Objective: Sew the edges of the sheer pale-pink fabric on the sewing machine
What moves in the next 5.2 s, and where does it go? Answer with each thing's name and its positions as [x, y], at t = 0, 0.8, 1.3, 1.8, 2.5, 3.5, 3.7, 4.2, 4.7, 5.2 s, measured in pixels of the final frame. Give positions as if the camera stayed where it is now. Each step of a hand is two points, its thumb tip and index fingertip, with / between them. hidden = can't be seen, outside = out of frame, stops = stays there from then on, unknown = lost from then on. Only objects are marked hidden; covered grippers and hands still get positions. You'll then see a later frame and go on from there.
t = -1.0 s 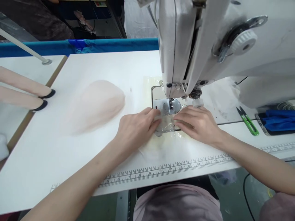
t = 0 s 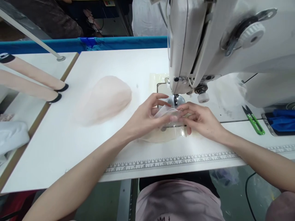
sheer pale-pink fabric piece: [165, 123] [167, 128] [167, 131] [167, 127] [167, 127] [170, 131] [171, 132] [169, 128] [171, 120] [171, 119]
left hand: [175, 115]/[169, 99] [173, 118]/[173, 119] [164, 118]/[172, 118] [173, 120]/[168, 119] [168, 118]/[172, 118] [175, 124]/[179, 120] [175, 125]/[179, 124] [175, 122]/[173, 122] [174, 125]/[185, 120] [172, 121]/[181, 117]
right hand: [182, 119]/[176, 112] [183, 121]/[177, 113] [181, 121]/[178, 116] [180, 120]/[180, 115] [181, 120]/[179, 119] [188, 130]/[182, 136] [186, 132]/[181, 137] [183, 117]/[180, 121] [181, 111]/[181, 115] [185, 108]/[182, 102]

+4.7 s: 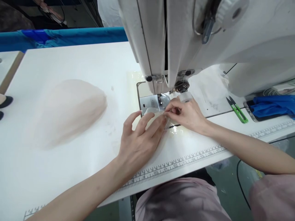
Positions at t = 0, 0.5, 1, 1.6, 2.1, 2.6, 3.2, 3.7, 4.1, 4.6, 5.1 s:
sheer pale-pink fabric piece: [158, 124] [157, 122] [157, 121] [156, 118] stops
left hand: [161, 129]/[172, 122] [158, 125]/[168, 119] [157, 123]/[165, 117] [157, 119]/[162, 116] [156, 118]/[162, 112] [154, 121]/[164, 114] [155, 121]/[166, 114] [155, 119]/[165, 112] [156, 119]/[164, 111] [156, 117]/[166, 111] [165, 139]/[159, 132]
right hand: [168, 111]/[168, 116] [171, 108]/[167, 102] [177, 111]/[166, 111] [176, 110]/[166, 109] [176, 110]/[167, 111] [176, 111]/[167, 113] [174, 113]/[165, 113] [174, 112]/[165, 113] [174, 113]/[164, 112] [174, 111]/[166, 110] [174, 113]/[159, 113]

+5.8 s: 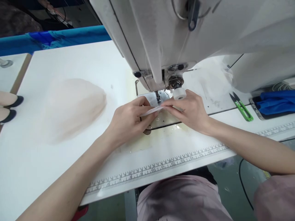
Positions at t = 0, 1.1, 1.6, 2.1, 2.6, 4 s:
sheer pale-pink fabric piece: [154, 110] [154, 110] [154, 104] [154, 106] [154, 107] [154, 111]
left hand: [158, 113]/[157, 117] [155, 123]/[164, 113] [154, 115]/[163, 107] [154, 120]/[162, 112] [155, 118]/[162, 111] [157, 120]/[151, 110]
right hand: [163, 105]/[162, 107] [170, 108]/[166, 114] [172, 103]/[164, 106] [173, 107]/[164, 108] [173, 105]/[164, 106] [176, 104]/[165, 106]

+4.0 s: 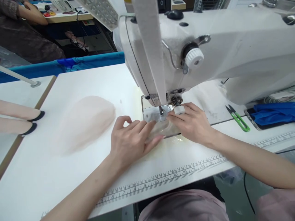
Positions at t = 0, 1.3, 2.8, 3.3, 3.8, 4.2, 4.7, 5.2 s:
sheer pale-pink fabric piece: [159, 123] [160, 120] [159, 119] [159, 118] [158, 116] stops
left hand: [160, 131]/[156, 122] [157, 130]/[166, 121] [157, 131]/[163, 122] [157, 129]/[163, 120] [156, 126]/[162, 118] [154, 126]/[160, 118] [154, 122]/[160, 113] [152, 123]/[159, 112]
right hand: [177, 116]/[168, 118] [170, 119]/[168, 115] [175, 123]/[166, 127] [175, 122]/[167, 125] [175, 120]/[167, 122] [175, 121]/[167, 123] [175, 117]/[166, 117] [174, 118]/[167, 115]

